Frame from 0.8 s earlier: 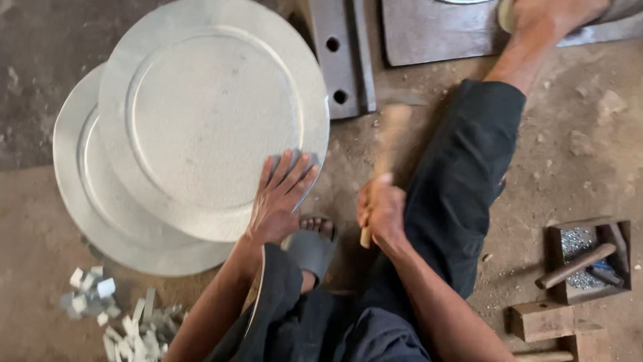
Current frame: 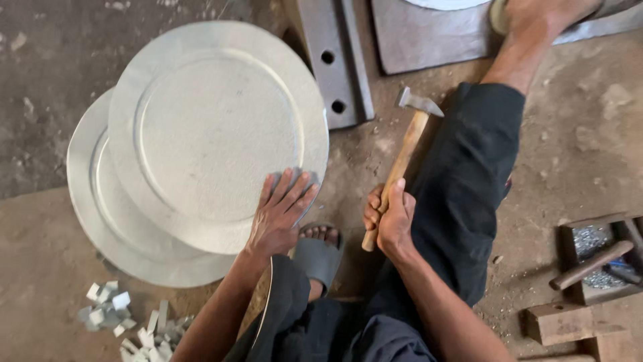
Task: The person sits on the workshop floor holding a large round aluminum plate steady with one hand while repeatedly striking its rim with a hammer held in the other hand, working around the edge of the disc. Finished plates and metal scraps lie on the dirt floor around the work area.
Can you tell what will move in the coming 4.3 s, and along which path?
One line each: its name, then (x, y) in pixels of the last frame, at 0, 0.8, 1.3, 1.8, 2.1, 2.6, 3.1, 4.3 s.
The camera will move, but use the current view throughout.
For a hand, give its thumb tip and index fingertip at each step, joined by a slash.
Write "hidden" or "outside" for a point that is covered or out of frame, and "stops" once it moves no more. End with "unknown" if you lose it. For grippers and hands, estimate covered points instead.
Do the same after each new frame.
wooden-handled hammer: (403, 161) (394, 166) (370, 161) (359, 180) (358, 166) (393, 158) (371, 166) (401, 163)
left hand: (295, 216)/(315, 186) (290, 215)/(311, 194) (291, 219)/(310, 196) (295, 231)/(305, 195) (330, 187)/(317, 140) (311, 186)/(319, 141) (311, 187)/(320, 144) (308, 199)/(320, 160)
right hand: (392, 179)/(373, 201) (393, 181)/(372, 201) (373, 177)/(365, 199) (369, 183)/(363, 213) (361, 175)/(358, 205) (383, 180)/(367, 202) (374, 190)/(364, 215) (388, 190)/(375, 203)

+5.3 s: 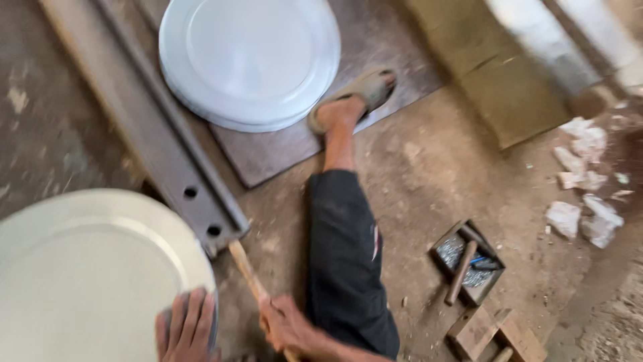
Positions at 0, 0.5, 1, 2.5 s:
wooden-handled hammer: (252, 282) (269, 269) (263, 257) (280, 257)
left hand: (217, 321)/(212, 284) (213, 280)/(221, 274) (224, 317)/(207, 271) (216, 325)/(213, 283)
right hand: (265, 284)/(267, 310) (265, 266)/(263, 291) (270, 280)/(275, 294) (282, 277)/(277, 304)

